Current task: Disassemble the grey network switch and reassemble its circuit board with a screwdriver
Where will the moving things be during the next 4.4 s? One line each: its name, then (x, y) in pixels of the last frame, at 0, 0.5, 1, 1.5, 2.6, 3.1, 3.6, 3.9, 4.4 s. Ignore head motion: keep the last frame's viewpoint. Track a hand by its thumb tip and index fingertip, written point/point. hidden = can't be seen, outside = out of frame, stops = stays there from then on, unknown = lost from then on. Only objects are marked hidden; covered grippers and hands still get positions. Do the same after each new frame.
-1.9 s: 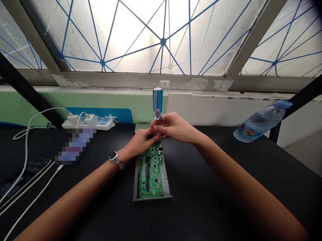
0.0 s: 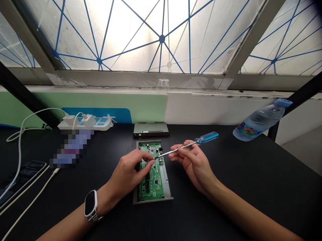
blue-handled screwdriver: (189, 145) (189, 146) (188, 146) (186, 147) (187, 146) (184, 149) (184, 149) (184, 148) (194, 140)
small dark screw: (154, 159) (153, 158) (152, 158) (151, 160) hidden hidden hidden hidden (104, 153)
left hand: (151, 161)/(153, 162) (151, 160)/(152, 162) (148, 161)/(150, 162) (147, 162)/(150, 163) (119, 150)/(117, 151) (107, 153)/(106, 152) (110, 152)/(109, 152) (111, 152)/(110, 151) (148, 160)/(153, 143)
right hand: (179, 146)/(186, 144) (177, 147)/(184, 146) (178, 146)/(184, 146) (176, 149)/(182, 147) (176, 146)/(180, 151) (173, 150)/(178, 156) (173, 151)/(177, 155) (173, 150)/(178, 155) (182, 140)/(186, 146)

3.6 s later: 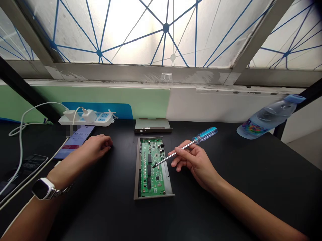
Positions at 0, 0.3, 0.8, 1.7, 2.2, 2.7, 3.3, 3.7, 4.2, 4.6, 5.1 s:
blue-handled screwdriver: (187, 145) (187, 145) (198, 137) (153, 109) (156, 110) (159, 111) (157, 111) (155, 111) (156, 110) (155, 112) (154, 111)
grey switch chassis with green circuit board: (153, 167) (153, 167) (156, 167) (167, 170) stops
left hand: (111, 148)/(110, 148) (112, 147)/(111, 146) (149, 156)/(154, 139) (154, 138)/(157, 138) (155, 138)/(158, 138) (155, 139)/(158, 138) (155, 155)/(154, 136) stops
right hand: (176, 148)/(179, 152) (176, 147)/(180, 151) (185, 136)/(189, 142) (148, 124)/(152, 128) (149, 127)/(150, 130) (150, 113)/(167, 118) (149, 114)/(165, 121) (148, 115)/(159, 119) (152, 113)/(154, 117) (147, 118)/(158, 113) (150, 115)/(152, 117)

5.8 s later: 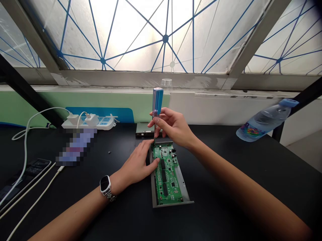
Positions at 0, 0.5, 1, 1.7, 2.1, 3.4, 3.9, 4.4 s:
left hand: (158, 158)/(155, 141) (157, 158)/(156, 141) (155, 154)/(154, 140) (155, 137)/(159, 136) (158, 137)/(158, 137) (156, 137)/(159, 138) (159, 136)/(158, 140) (156, 139)/(156, 145)
right hand: (151, 121)/(154, 118) (150, 124)/(155, 119) (152, 122)/(151, 124) (152, 122)/(150, 124) (150, 129)/(156, 130) (151, 129)/(155, 130) (149, 131)/(152, 131) (153, 129)/(151, 131)

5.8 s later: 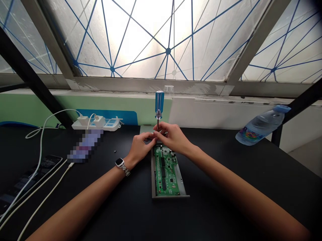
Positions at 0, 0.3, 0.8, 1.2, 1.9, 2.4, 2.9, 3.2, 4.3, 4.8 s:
blue-handled screwdriver: (158, 116) (166, 113) (195, 141) (195, 143) (195, 143) (186, 146) (196, 142) (194, 143) (192, 144) (196, 141)
small dark screw: hidden hidden (164, 150) (162, 150) (160, 149) (157, 152) hidden hidden hidden (120, 153)
left hand: (157, 138)/(158, 139) (155, 136)/(157, 137) (157, 155)/(158, 152) (159, 153)/(160, 153) (156, 153)/(158, 153) (155, 154)/(158, 155) (126, 144)/(126, 144) (120, 150)/(119, 151) (118, 153)/(119, 153) (146, 175)/(157, 165)
right hand: (156, 133)/(155, 133) (158, 126)/(159, 128) (181, 143)/(189, 141) (181, 144)/(189, 143) (181, 145)/(188, 143) (178, 146)/(181, 146) (186, 141)/(189, 143) (184, 141)/(188, 143) (182, 143)/(187, 145) (187, 140)/(191, 142)

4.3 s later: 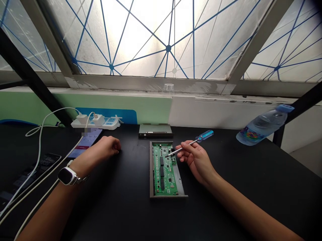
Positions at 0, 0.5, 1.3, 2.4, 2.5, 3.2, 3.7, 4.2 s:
blue-handled screwdriver: (192, 143) (196, 140) (212, 133) (179, 112) (180, 115) (178, 116) (176, 119) (175, 118)
grey switch chassis with green circuit board: (166, 169) (166, 170) (165, 181) (169, 170) stops
left hand: (116, 152)/(118, 151) (144, 174)/(156, 165) (179, 161)/(174, 162) (163, 142)/(166, 142) (162, 142)/(166, 141) (163, 142)/(166, 141) (164, 142)/(166, 141) (172, 139)/(175, 140)
right hand: (181, 143)/(186, 145) (186, 139)/(190, 142) (200, 130)/(203, 134) (170, 124)/(172, 127) (170, 126)/(172, 129) (169, 128)/(171, 132) (169, 132)/(169, 136) (168, 131)/(168, 129)

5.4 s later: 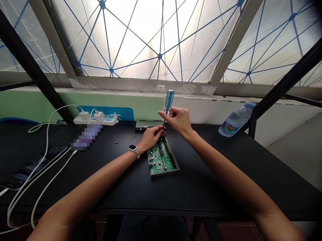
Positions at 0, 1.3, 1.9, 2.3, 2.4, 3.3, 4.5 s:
right hand: (160, 112)/(174, 119) (162, 113)/(163, 116) (160, 112)/(169, 119) (161, 112)/(163, 117) (161, 112)/(162, 117) (160, 111)/(172, 116) (159, 121)/(165, 122)

